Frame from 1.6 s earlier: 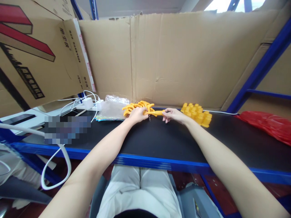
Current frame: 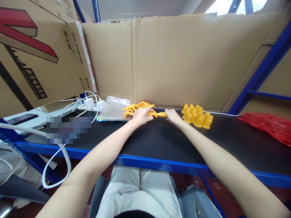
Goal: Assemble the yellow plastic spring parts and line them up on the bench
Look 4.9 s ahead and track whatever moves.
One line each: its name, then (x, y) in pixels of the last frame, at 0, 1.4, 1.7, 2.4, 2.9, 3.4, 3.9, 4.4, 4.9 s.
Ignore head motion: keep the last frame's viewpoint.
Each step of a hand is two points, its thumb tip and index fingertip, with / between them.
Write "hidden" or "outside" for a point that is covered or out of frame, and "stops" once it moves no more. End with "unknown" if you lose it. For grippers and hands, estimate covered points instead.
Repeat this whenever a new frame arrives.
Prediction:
right hand: (164, 109)/(165, 117) (162, 114)/(162, 112) (159, 116)/(161, 113) (158, 118)/(159, 117) (162, 115)/(163, 114) (163, 117)/(165, 117) (164, 119)/(165, 120) (165, 122)/(168, 125) (160, 120)/(160, 116)

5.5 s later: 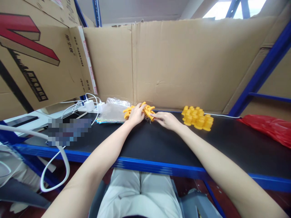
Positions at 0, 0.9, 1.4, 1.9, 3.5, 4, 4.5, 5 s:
yellow corkscrew with sleeve: (150, 115) (168, 113) (176, 112) stops
yellow plastic sleeve: hidden hidden hidden hidden (182, 121) (169, 120) (166, 120) (166, 117)
yellow T-handle corkscrew: hidden hidden hidden hidden (141, 110) (143, 110) (147, 114) (148, 114)
yellow T-handle corkscrew: hidden hidden hidden hidden (150, 121) (157, 134) stops
left hand: (142, 112)/(147, 106) (146, 117)/(150, 112) (146, 119)/(153, 117) (149, 121)/(153, 119) (143, 103)/(144, 106) (146, 103)/(145, 107) (151, 109)/(150, 112) (151, 109)/(151, 113)

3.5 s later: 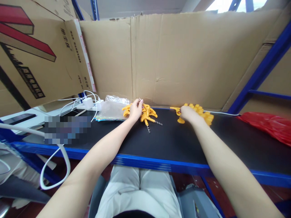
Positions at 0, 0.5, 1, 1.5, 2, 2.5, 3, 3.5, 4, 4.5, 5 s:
yellow plastic sleeve: (181, 119) (169, 118) (165, 117) (166, 114) (160, 117) (160, 115) (162, 114) (165, 115) (165, 115) (163, 115) (161, 114)
yellow T-handle corkscrew: (140, 108) (142, 108) (146, 112) (148, 112) (148, 112) (148, 111) (143, 105) (150, 112) stops
yellow T-handle corkscrew: (150, 119) (157, 131) (157, 131) (157, 131) (154, 128) (152, 125) stops
left hand: (142, 100)/(143, 104) (145, 101)/(144, 105) (150, 106)/(150, 109) (151, 107)/(151, 111) (151, 103)/(151, 109) (150, 110)/(150, 112) (144, 108)/(147, 107) (146, 113)/(148, 114) (146, 115)/(147, 114) (150, 113)/(152, 107) (148, 115)/(147, 114)
right hand: (178, 116)/(179, 114) (167, 120)/(169, 117) (163, 120)/(165, 118) (161, 117)/(165, 116) (155, 119)/(157, 120) (154, 116)/(156, 118) (159, 118)/(162, 116) (164, 119)/(163, 116) (165, 119)/(164, 115) (162, 118)/(159, 114) (163, 118)/(161, 111)

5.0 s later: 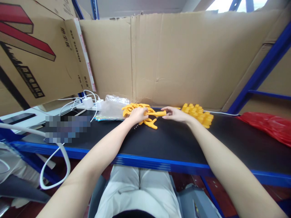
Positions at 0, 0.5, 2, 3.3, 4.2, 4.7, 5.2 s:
right hand: (163, 117)/(161, 111) (164, 108)/(165, 119) (163, 117)/(162, 112) (162, 110)/(161, 116) (162, 115)/(162, 112) (162, 111)/(162, 114) (162, 110)/(162, 114)

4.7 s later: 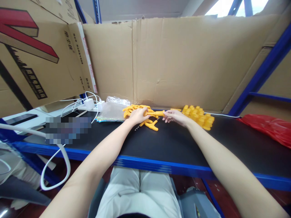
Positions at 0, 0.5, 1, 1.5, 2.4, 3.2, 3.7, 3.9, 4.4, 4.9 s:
yellow plastic sleeve: (160, 114) (160, 113) (160, 111) (180, 103) (178, 111) stops
yellow T-handle corkscrew: (149, 113) (150, 113) (149, 111) (171, 102) (173, 108) stops
yellow plastic sleeve: hidden hidden hidden hidden hidden (186, 116) (170, 118) stops
left hand: (150, 116)/(147, 111) (149, 117)/(148, 111) (148, 115)/(149, 108) (147, 114)/(149, 104) (147, 115)/(149, 112) (157, 122)/(154, 123) (155, 125)/(152, 125) (156, 124)/(152, 125) (155, 126)/(152, 125) (154, 123)/(152, 122)
right hand: (163, 113)/(163, 116) (163, 111)/(163, 115) (163, 110)/(164, 113) (177, 104)/(182, 102) (177, 116)/(176, 112) (191, 114)/(189, 114) (170, 115)/(172, 115) (169, 116)/(171, 114) (168, 120)/(171, 117) (173, 119)/(169, 117)

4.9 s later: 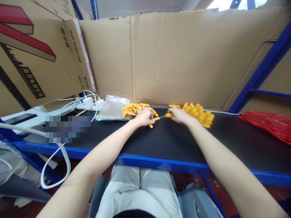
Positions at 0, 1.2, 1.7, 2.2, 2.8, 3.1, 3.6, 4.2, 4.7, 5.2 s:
yellow T-handle corkscrew: (152, 122) (151, 112) stops
yellow plastic sleeve: (169, 115) (161, 115) (161, 114) (161, 115) (160, 113) stops
left hand: (154, 121)/(151, 121) (151, 114)/(151, 113) (148, 114)/(150, 111) (147, 115)/(148, 113) stops
right hand: (173, 117)/(169, 115) (159, 118)/(156, 114) (160, 118)/(157, 114) (163, 118)/(161, 112) (164, 112)/(163, 110) (164, 109)/(164, 115) (165, 107)/(166, 120) (164, 114)/(163, 116) (164, 110)/(164, 115) (164, 115)/(163, 112)

